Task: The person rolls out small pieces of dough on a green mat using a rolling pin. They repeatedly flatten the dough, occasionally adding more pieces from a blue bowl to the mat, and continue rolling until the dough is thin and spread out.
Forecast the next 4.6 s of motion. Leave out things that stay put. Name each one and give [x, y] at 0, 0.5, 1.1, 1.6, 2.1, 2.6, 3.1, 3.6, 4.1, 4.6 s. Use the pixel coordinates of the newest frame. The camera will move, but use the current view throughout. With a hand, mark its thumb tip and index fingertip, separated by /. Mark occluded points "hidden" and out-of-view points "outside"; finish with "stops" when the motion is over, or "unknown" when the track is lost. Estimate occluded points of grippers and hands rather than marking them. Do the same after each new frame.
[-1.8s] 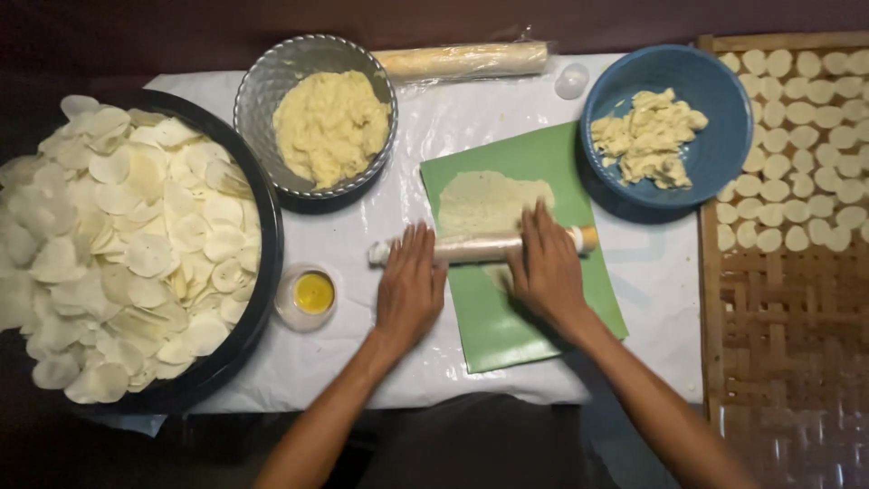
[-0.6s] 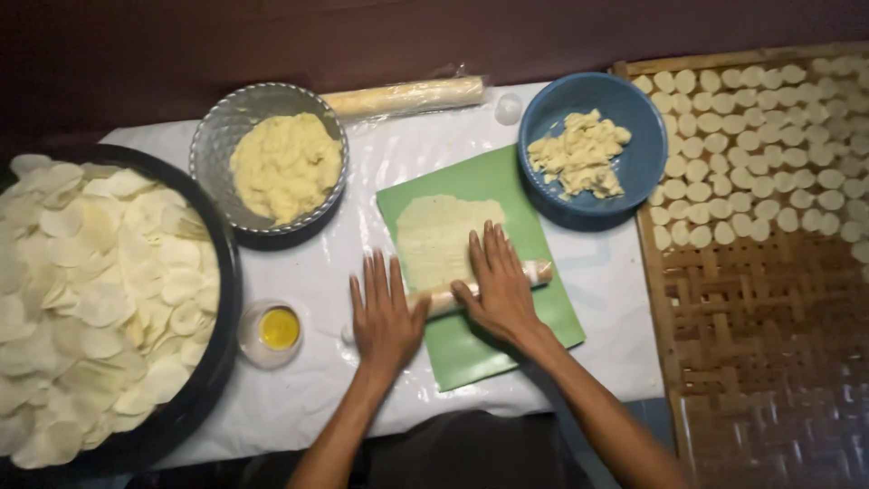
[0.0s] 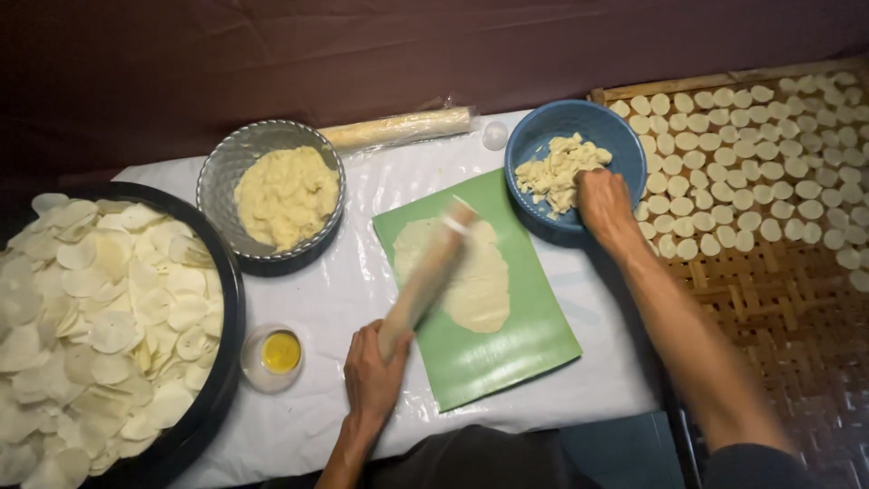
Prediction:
plastic-wrapped rolling pin with white band: [421, 288] [391, 277] [389, 262] [389, 261] [397, 266] [399, 271] [423, 304] [428, 297] [433, 290] [436, 309]
small dough piece: hidden hidden [601, 155] [431, 305] [427, 304] [430, 297] hidden hidden hidden hidden
left hand: [408, 339]/[383, 326] [413, 302]/[391, 311] [406, 290]/[390, 300] [406, 293]/[398, 302] [421, 304]/[388, 298] [419, 308]/[390, 306] [407, 333]/[396, 306] [391, 289]/[374, 253] [390, 270]/[371, 237] [403, 312]/[383, 275]
right hand: [584, 186]/[585, 190] [581, 178]/[574, 184] [597, 168]/[596, 148] [435, 307]/[435, 299] [435, 309]/[433, 299] [442, 327]/[431, 295] [461, 271]/[458, 247] [462, 265]/[466, 223] [463, 257]/[477, 220] [465, 296]/[478, 250]

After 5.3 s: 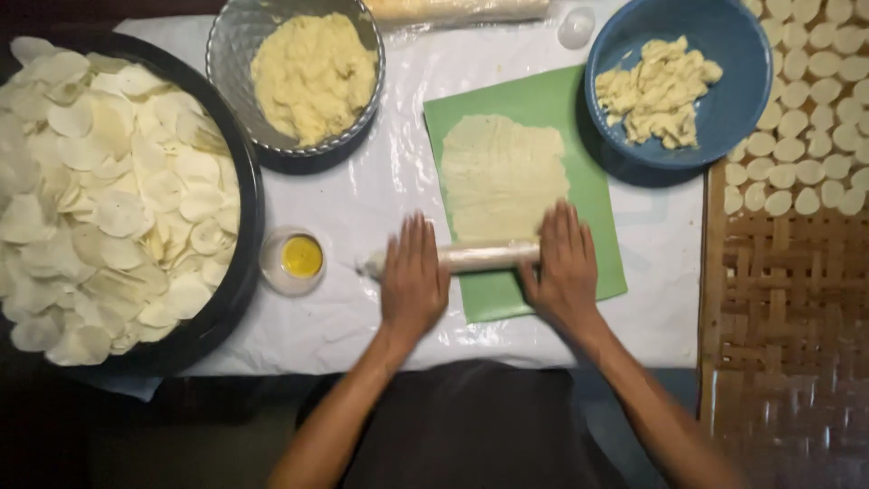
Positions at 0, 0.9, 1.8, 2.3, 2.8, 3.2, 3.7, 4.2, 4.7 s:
plastic-wrapped rolling pin with white band: [475, 257] [480, 271] [441, 213] [443, 216] [445, 212] [446, 213] [439, 214] [435, 206] [484, 224]
small dough piece: hidden hidden hidden hidden hidden hidden [657, 158] [491, 270] [502, 268]
left hand: [446, 261]/[430, 222] [459, 290]/[447, 251] [459, 262]/[439, 259] [459, 263]/[437, 253] [459, 263]/[438, 254] [461, 263]/[439, 255] [459, 264]/[438, 257] [461, 259]/[442, 254] [500, 273]/[477, 270]
right hand: [518, 257]/[547, 213] [581, 257]/[591, 219] [647, 155]/[667, 142] [678, 154]/[667, 143] [679, 156]/[674, 165] [669, 152]/[664, 149] [645, 167]/[663, 147] [501, 274]/[500, 264] [509, 275]/[504, 265]

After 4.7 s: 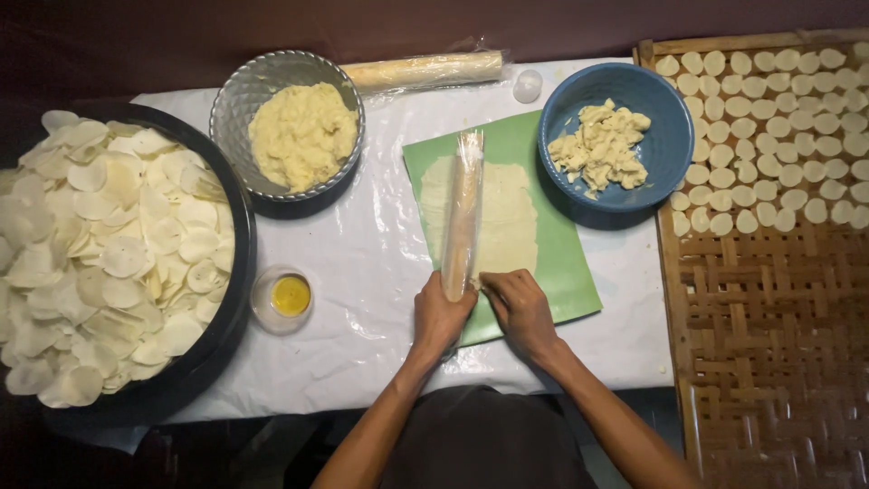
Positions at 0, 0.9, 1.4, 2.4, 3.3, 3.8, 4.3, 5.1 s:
plastic-wrapped rolling pin with white band: [459, 242] [473, 273] [478, 263] [471, 248] [470, 296] [470, 310] [471, 277] [470, 299]
left hand: [476, 288]/[455, 287] [455, 262]/[434, 238] [449, 243]/[438, 204] [450, 217]/[428, 182] [450, 316]/[438, 276] [457, 327]/[448, 295] [452, 256]/[430, 217] [469, 311]/[434, 269]
right hand: [484, 289]/[479, 280] [528, 250]/[531, 212] [527, 232]/[536, 201] [507, 232]/[524, 197] [522, 289]/[528, 254] [522, 278]/[526, 250] [507, 239]/[528, 195] [506, 287]/[531, 249]

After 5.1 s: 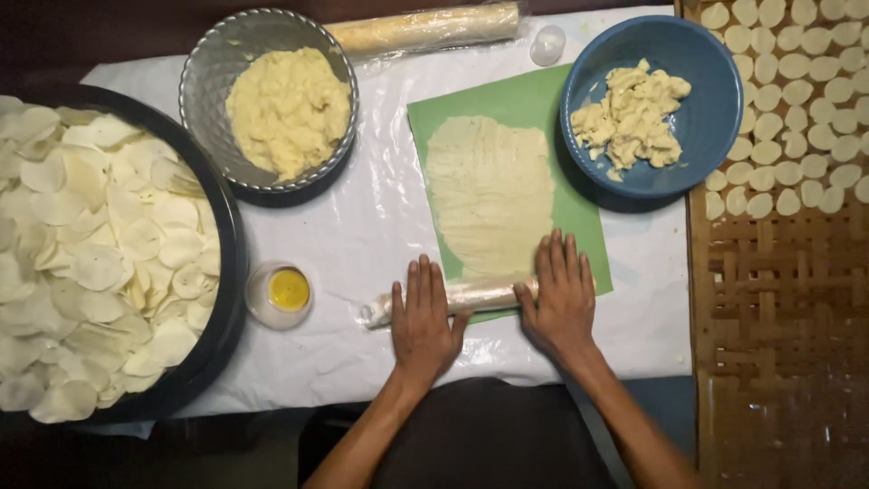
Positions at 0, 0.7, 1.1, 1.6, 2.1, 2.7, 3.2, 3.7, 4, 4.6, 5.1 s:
plastic-wrapped rolling pin with white band: [475, 296] [471, 308] [463, 289] [404, 268] [406, 266] [514, 317] [507, 295] [507, 265] [507, 264] [511, 286] [500, 264]
green mat: [508, 194] [508, 194] [505, 195] [513, 200] [511, 239] [463, 240] [469, 247] stops
flattened dough sheet: [490, 197] [490, 197] [487, 198] [500, 214] [500, 256] [463, 256] [475, 262] stops
left hand: [474, 310]/[437, 266] [453, 321]/[435, 283] [442, 322]/[417, 287] [390, 314]/[388, 305] [392, 319]/[390, 308] [479, 345]/[472, 304] [491, 304]/[478, 262] [497, 244]/[473, 196] [490, 240]/[474, 195] [503, 307]/[482, 258] [484, 296]/[463, 271]
right hand: [513, 283]/[540, 241] [513, 308]/[529, 268] [591, 281]/[610, 268] [621, 277]/[620, 251] [605, 296]/[621, 280] [606, 235]/[602, 212] [553, 302]/[568, 266] [554, 249]/[565, 212] [555, 248]/[565, 214] [577, 290]/[575, 253] [602, 140]/[600, 109]

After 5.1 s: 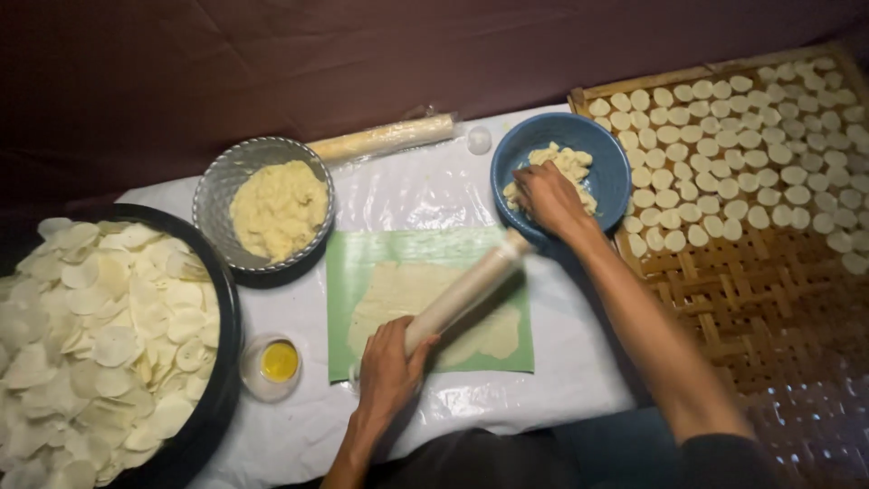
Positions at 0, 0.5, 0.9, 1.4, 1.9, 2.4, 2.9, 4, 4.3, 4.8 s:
plastic-wrapped rolling pin with white band: [445, 310] [350, 315] [355, 309] [397, 315] [413, 316] [414, 320] [452, 339] [461, 334] [457, 306] [462, 341]
small dough piece: hidden hidden [511, 251] [490, 306] hidden hidden hidden hidden hidden hidden
left hand: [433, 341]/[414, 321] [353, 340]/[367, 347] [362, 342]/[370, 351] [400, 347]/[400, 356] [413, 351]/[412, 352] [412, 354]/[408, 351] [432, 369]/[427, 332] [444, 352]/[433, 316] [440, 278]/[422, 245] [450, 351]/[454, 325]
right hand: [523, 197]/[516, 174] [527, 168]/[526, 166] [510, 252]/[518, 238] [482, 316]/[487, 293] [516, 335]/[490, 301] [500, 330]/[492, 298] [555, 336]/[558, 307] [506, 346]/[525, 313] [502, 282]/[510, 250] [552, 318]/[549, 300]

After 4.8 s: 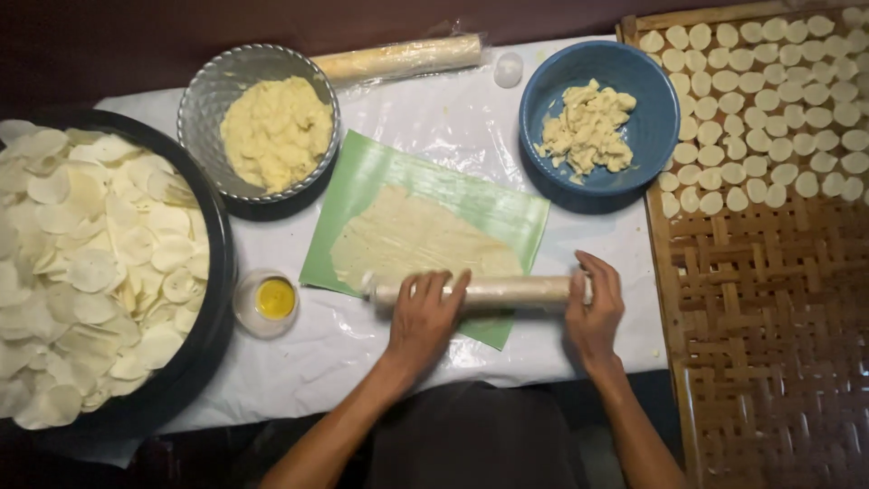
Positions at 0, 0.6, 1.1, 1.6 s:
left hand: [464, 299]/[471, 274] [483, 282]/[451, 243] [476, 262]/[457, 223] [463, 307]/[458, 264]
right hand: [576, 273]/[575, 254] [532, 255]/[550, 229] [527, 243]/[544, 215] [539, 220]/[543, 211]

